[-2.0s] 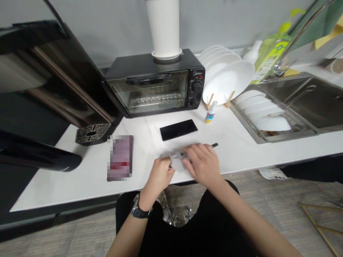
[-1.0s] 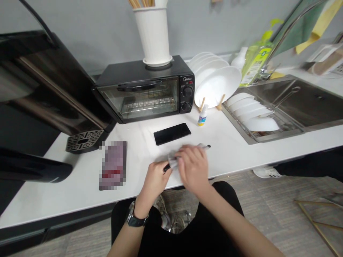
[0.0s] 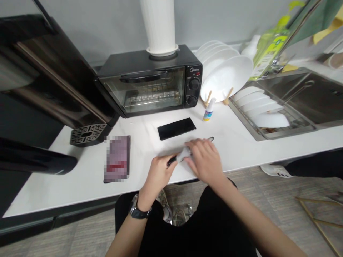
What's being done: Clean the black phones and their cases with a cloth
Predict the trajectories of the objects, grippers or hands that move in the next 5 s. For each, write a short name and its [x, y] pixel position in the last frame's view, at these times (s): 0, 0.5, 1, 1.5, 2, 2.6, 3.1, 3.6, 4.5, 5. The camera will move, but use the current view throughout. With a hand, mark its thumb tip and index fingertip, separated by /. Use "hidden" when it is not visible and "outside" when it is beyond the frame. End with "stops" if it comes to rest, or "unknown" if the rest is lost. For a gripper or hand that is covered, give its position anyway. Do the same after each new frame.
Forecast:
grey cleaning cloth: [184, 153] [204, 147] [189, 152] [166, 168] [204, 146] [187, 143] [171, 157] [177, 159] [178, 156] [179, 154]
translucent black phone case: [190, 151] [187, 154] [182, 157] [195, 152] [189, 145] [192, 149] hidden hidden [185, 147] [186, 142]
left hand: [177, 160]/[181, 163] [179, 159]/[184, 159] [179, 159]/[182, 161] [175, 161]/[178, 166] [191, 147]/[191, 148] [185, 149]/[187, 157] [180, 152]/[182, 160] [179, 154]/[183, 161] [183, 149]/[187, 158] [180, 155]/[182, 162]
right hand: [183, 156]/[183, 147] [200, 148]/[194, 144] [195, 148]/[188, 146] [175, 164]/[170, 151] [212, 139]/[198, 150] [186, 139]/[185, 140] [181, 149]/[178, 147] [182, 151]/[175, 145] [195, 148]/[184, 136] [183, 148]/[176, 134]

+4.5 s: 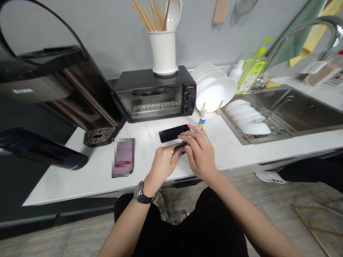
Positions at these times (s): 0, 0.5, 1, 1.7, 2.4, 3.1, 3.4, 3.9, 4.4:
grey cleaning cloth: [175, 151] [175, 150] [168, 154] [173, 159] [184, 150] [207, 154] [220, 144] [181, 153] [201, 149]
translucent black phone case: [181, 147] [181, 144] hidden hidden [177, 152] [187, 156] [187, 154] [187, 153] [181, 154]
left hand: [179, 148]/[182, 156] [177, 154]/[178, 159] [173, 156]/[177, 158] [176, 159]/[176, 164] [170, 155]/[177, 154] [178, 168]/[178, 152] [177, 167]/[175, 147] [169, 166]/[164, 140] [176, 168]/[167, 139]
right hand: [187, 145]/[179, 137] [178, 145]/[173, 135] [172, 154]/[168, 141] [181, 155]/[175, 144] [185, 154]/[178, 143] [218, 158]/[202, 152] [230, 143]/[224, 134] [168, 170]/[165, 157] [191, 156]/[188, 143]

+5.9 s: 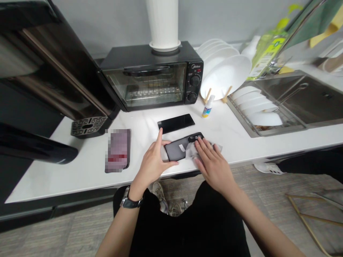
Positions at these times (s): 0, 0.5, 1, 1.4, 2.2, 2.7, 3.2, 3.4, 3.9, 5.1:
grey cleaning cloth: [194, 151] [180, 147] [211, 141] [178, 148] [181, 140] [196, 142] [177, 148] [192, 146] [172, 143] [198, 137]
left hand: [176, 163]/[161, 128] [166, 155]/[161, 130] [177, 163]/[162, 129] [166, 158]/[159, 131] [163, 154]/[159, 130] [176, 162]/[162, 129] [170, 159]/[160, 130] [176, 162]/[165, 129] [167, 157]/[161, 131] [174, 160]/[167, 130]
right hand: [196, 160]/[195, 142] [161, 159]/[165, 141] [185, 148]/[192, 132] [161, 162]/[165, 143] [164, 154]/[168, 139] [191, 155]/[196, 136] [170, 170]/[165, 153] [190, 163]/[191, 143] [160, 166]/[162, 148] [182, 149]/[183, 136]

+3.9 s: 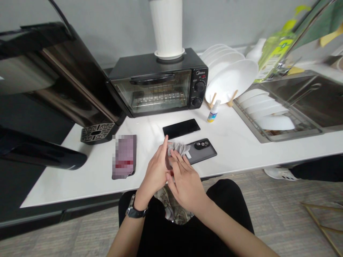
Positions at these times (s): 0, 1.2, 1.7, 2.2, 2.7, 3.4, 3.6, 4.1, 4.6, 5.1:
grey cleaning cloth: [178, 149] [204, 143] [201, 157] [184, 156] [198, 139] [199, 143] [176, 143] [204, 146] [180, 159] [208, 149]
translucent black phone case: [196, 151] [187, 153] [192, 152] [196, 151] [190, 152] [191, 153] [196, 149] [190, 151] stops
left hand: [173, 164]/[167, 137] [180, 166]/[173, 136] [181, 168]/[172, 136] [174, 166]/[168, 137] [180, 167]/[171, 136] [181, 167]/[172, 136] [179, 165]/[167, 135] [181, 167]/[169, 135] [173, 164]/[167, 136] [181, 168]/[168, 135]
right hand: [166, 174]/[168, 154] [189, 156]/[189, 142] [202, 167]/[202, 148] [164, 179]/[169, 156] [187, 152]/[190, 139] [203, 145]/[200, 135] [178, 149]/[180, 136] [207, 158]/[203, 142] [171, 166]/[163, 150] [215, 150]/[207, 143]

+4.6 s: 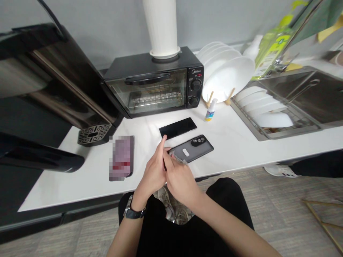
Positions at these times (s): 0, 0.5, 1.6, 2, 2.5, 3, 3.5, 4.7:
grey cleaning cloth: [178, 159] [206, 149] [211, 170] [209, 142] [212, 143] [215, 145] [218, 146] hidden
translucent black phone case: [191, 149] [190, 151] [196, 154] [192, 153] [177, 130] [180, 129] stops
black phone with grey back: [178, 128] [178, 128] [180, 129] [177, 122] [160, 111] [179, 156] [192, 159] [184, 159]
left hand: [172, 164]/[165, 137] [179, 168]/[166, 135] [176, 137]/[174, 126] [168, 132]/[170, 126] [157, 124]/[159, 123] [174, 158]/[174, 157] [180, 162]/[183, 149] [179, 174]/[169, 142]
right hand: [169, 166]/[161, 151] [213, 149]/[205, 142] [215, 169]/[207, 167] [201, 158]/[196, 146] [183, 130]/[186, 128] [196, 116]/[192, 113] [213, 144]/[208, 142] [197, 158]/[193, 142]

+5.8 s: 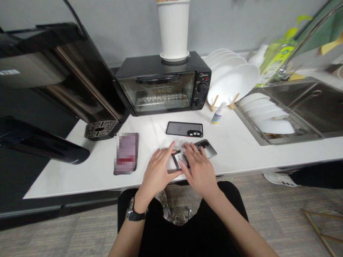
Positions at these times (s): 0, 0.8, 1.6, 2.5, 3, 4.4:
grey cleaning cloth: [181, 147] [174, 161] [176, 161] [204, 159] [177, 164] [198, 163]
right hand: [180, 163]/[180, 147] [171, 176]/[175, 158] [171, 185]/[172, 163] [200, 175]/[200, 156] [174, 190]/[176, 167] [189, 185]/[189, 163]

